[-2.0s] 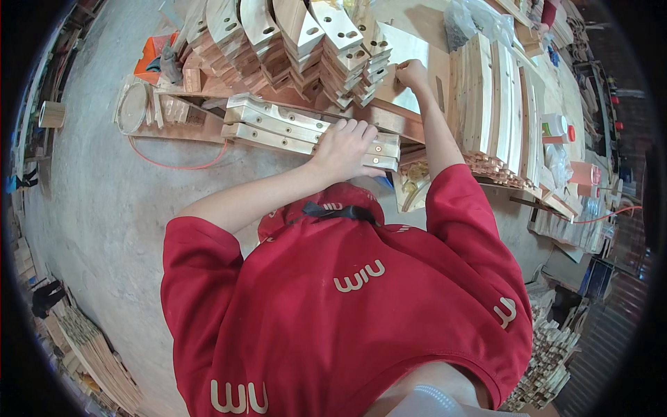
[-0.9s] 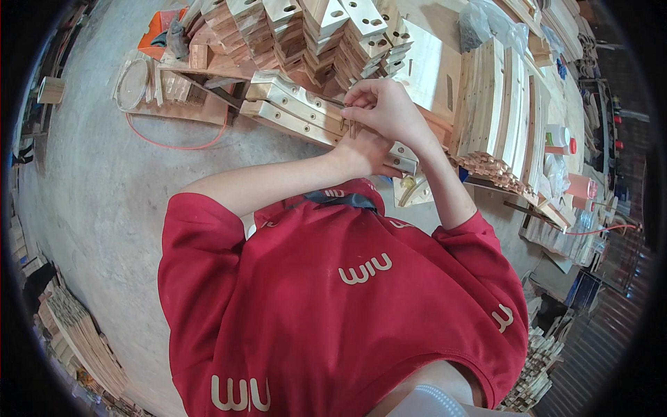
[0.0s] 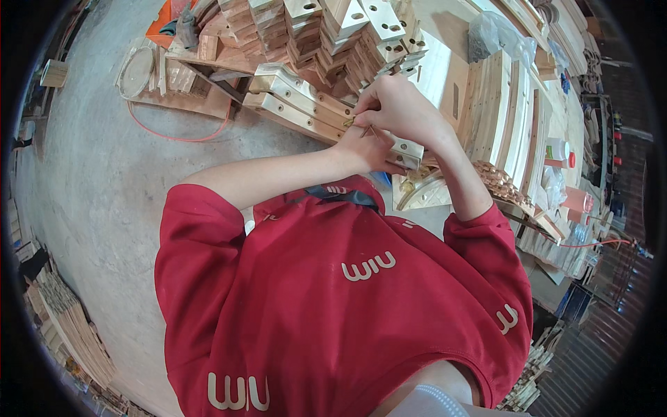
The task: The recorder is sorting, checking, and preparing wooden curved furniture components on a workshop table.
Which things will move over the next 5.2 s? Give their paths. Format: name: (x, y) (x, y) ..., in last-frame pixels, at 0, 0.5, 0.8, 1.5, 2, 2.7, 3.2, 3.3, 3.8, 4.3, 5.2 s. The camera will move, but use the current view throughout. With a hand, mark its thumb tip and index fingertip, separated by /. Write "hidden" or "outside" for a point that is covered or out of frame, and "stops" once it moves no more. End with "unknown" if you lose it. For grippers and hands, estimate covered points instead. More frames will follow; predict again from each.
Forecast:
handful of brass screws: (360, 123) (353, 118) (347, 133) (343, 138) (339, 138) (338, 134) (338, 131) (336, 142) (341, 135) (336, 137) (333, 138)
left hand: (396, 178)/(389, 137) (399, 173)/(389, 137) (404, 173)/(412, 132) (411, 178)/(422, 134) (403, 170)/(411, 135) (400, 172)/(402, 135) (401, 175)/(407, 137) (407, 182)/(415, 137) (402, 177)/(408, 133) (408, 188)/(415, 136) (405, 176)/(413, 133)
right hand: (365, 117)/(363, 110) (358, 111)/(359, 101) (347, 120)/(349, 110) (349, 127)/(348, 121) (351, 135)/(347, 130) (356, 126)/(351, 120) (354, 123)/(348, 119) (352, 130)/(346, 124) (355, 126)/(350, 120) (353, 123)/(344, 120) (347, 127)/(341, 127)

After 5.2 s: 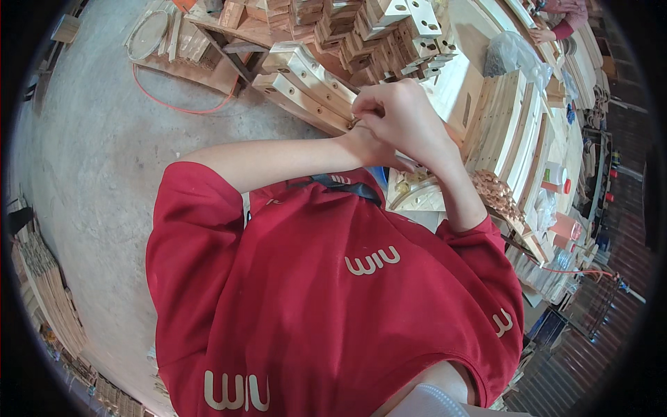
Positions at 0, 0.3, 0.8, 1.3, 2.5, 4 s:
bundle of three curved wooden pieces: (338, 103) (338, 106) (334, 107) (324, 100) (332, 101) (360, 111)
handful of brass screws: (354, 120) (352, 125) (345, 130) (319, 112) hidden (386, 96)
left hand: (414, 171)/(428, 131) (412, 173)/(428, 131) (415, 176)/(430, 136) (401, 137)/(407, 116) (405, 143)/(407, 118) (426, 174)/(441, 135)
right hand: (371, 111)/(364, 110) (366, 115)/(357, 114) (358, 123)/(349, 120) (334, 109)/(327, 103) (349, 126)/(343, 112) (403, 101)/(403, 91)

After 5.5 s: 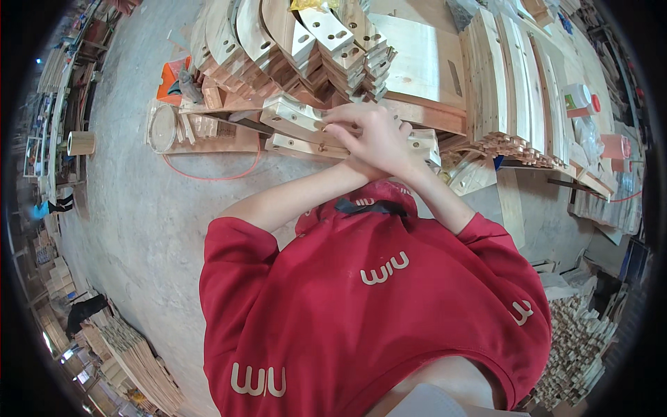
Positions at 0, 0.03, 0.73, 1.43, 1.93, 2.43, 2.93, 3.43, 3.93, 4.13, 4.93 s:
bundle of three curved wooden pieces: (336, 138) (335, 137) (335, 135) (333, 130) (351, 137) (340, 133) (329, 147) (326, 145) (349, 144) (379, 149) (395, 147)
handful of brass screws: hidden hidden hidden (387, 53) (387, 53) (387, 53) (387, 53) (387, 53) (387, 53) (387, 53) (358, 56)
left hand: (401, 143)/(400, 123) (401, 144)/(400, 123) (407, 167)/(400, 132) (390, 158)/(386, 119) (364, 143)/(372, 125) (368, 150)/(370, 121) (378, 133)/(382, 116) (379, 169)/(379, 147) (414, 150)/(418, 132) (423, 102)/(423, 93) (384, 51)/(377, 49)
right hand: (335, 130)/(333, 121) (336, 130)/(333, 121) (395, 154)/(391, 113) (401, 154)/(382, 104) (389, 136)/(387, 119) (380, 152)/(381, 128) (375, 152)/(367, 129) (364, 146)/(364, 136) (384, 142)/(386, 133) (399, 148)/(398, 132) (409, 160)/(410, 139)

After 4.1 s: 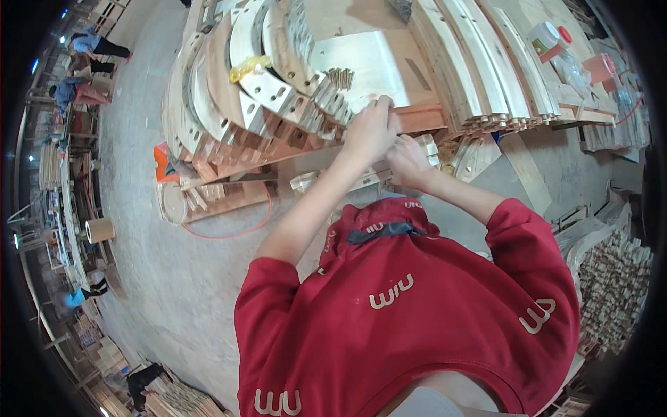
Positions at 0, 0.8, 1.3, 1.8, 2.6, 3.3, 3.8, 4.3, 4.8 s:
bundle of three curved wooden pieces: (367, 173) (384, 164) (383, 160) (378, 158) (360, 171) (351, 181) (351, 181) (346, 183) (344, 182)
handful of brass screws: (340, 78) (321, 87) (322, 86) (326, 82) (266, 193) (287, 181) (290, 181) (304, 177) (303, 176)
left hand: (390, 115)/(388, 105) (343, 72)/(337, 73) (343, 71)/(340, 73) (347, 71)/(347, 73) (256, 184)/(261, 172) (290, 176)/(292, 178) (287, 176)/(292, 178) (317, 183)/(308, 181) (318, 182)/(310, 175)
right hand: (386, 165)/(379, 150) (401, 171)/(395, 151) (402, 169)/(393, 148) (399, 166)/(390, 145) (390, 170)/(381, 154) (380, 180)/(369, 163) (379, 181)/(366, 164) (375, 181)/(362, 165) (372, 183)/(358, 164)

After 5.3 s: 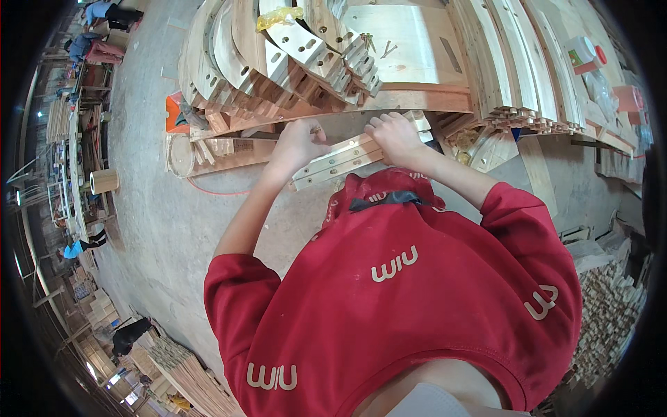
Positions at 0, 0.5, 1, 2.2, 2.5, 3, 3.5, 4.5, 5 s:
bundle of three curved wooden pieces: (356, 152) (355, 148) (355, 145) (356, 139) (355, 139) stops
handful of brass screws: (316, 136) (279, 129) (273, 145) (284, 139) (293, 150) (259, 148) (267, 148) (262, 154) (260, 157)
left hand: (328, 149)/(316, 141) (278, 117)/(292, 106) (261, 125)/(273, 125) (299, 136)/(293, 130) (305, 144)/(299, 141) (246, 128)/(261, 128) (270, 142)/(273, 136) (303, 157)/(293, 143) (256, 148)/(256, 143)
right hand: (388, 152)/(375, 133) (385, 148)/(374, 128) (387, 149)/(376, 130) (386, 139)/(375, 122) (387, 139)/(375, 123) (385, 140)/(374, 123) stops

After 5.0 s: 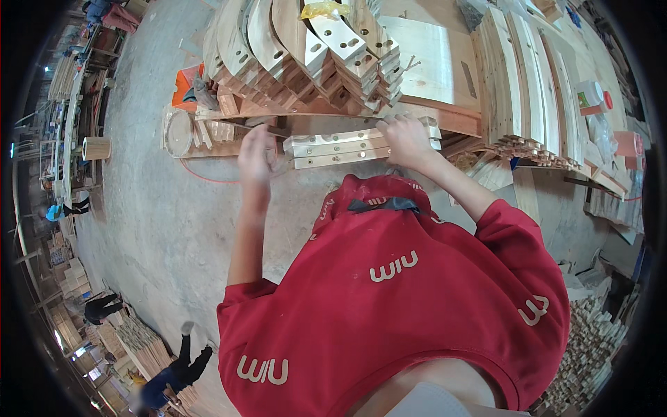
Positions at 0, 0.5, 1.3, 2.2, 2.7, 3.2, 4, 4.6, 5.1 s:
bundle of three curved wooden pieces: (362, 145) (361, 149) (362, 144) (365, 142) (370, 141) (405, 148) (423, 151) (461, 163) (477, 16)
handful of brass screws: (273, 146) (259, 161) (285, 163) hidden hidden hidden hidden hidden hidden
left hand: (271, 136)/(271, 131) (243, 153)/(251, 150) (306, 151)/(300, 149) (313, 159)/(313, 158) (324, 155)/(318, 155) (437, 81)/(439, 78) (413, 54)/(408, 46) (365, 184)/(374, 188) (334, 199)/(335, 199)
right hand: (393, 153)/(386, 132) (393, 157)/(385, 136) (394, 154)/(387, 132) (396, 148)/(394, 136) (398, 154)/(394, 129) (425, 165)/(426, 142) (440, 165)/(443, 145) (474, 194)/(489, 170) (504, 62)/(521, 39)

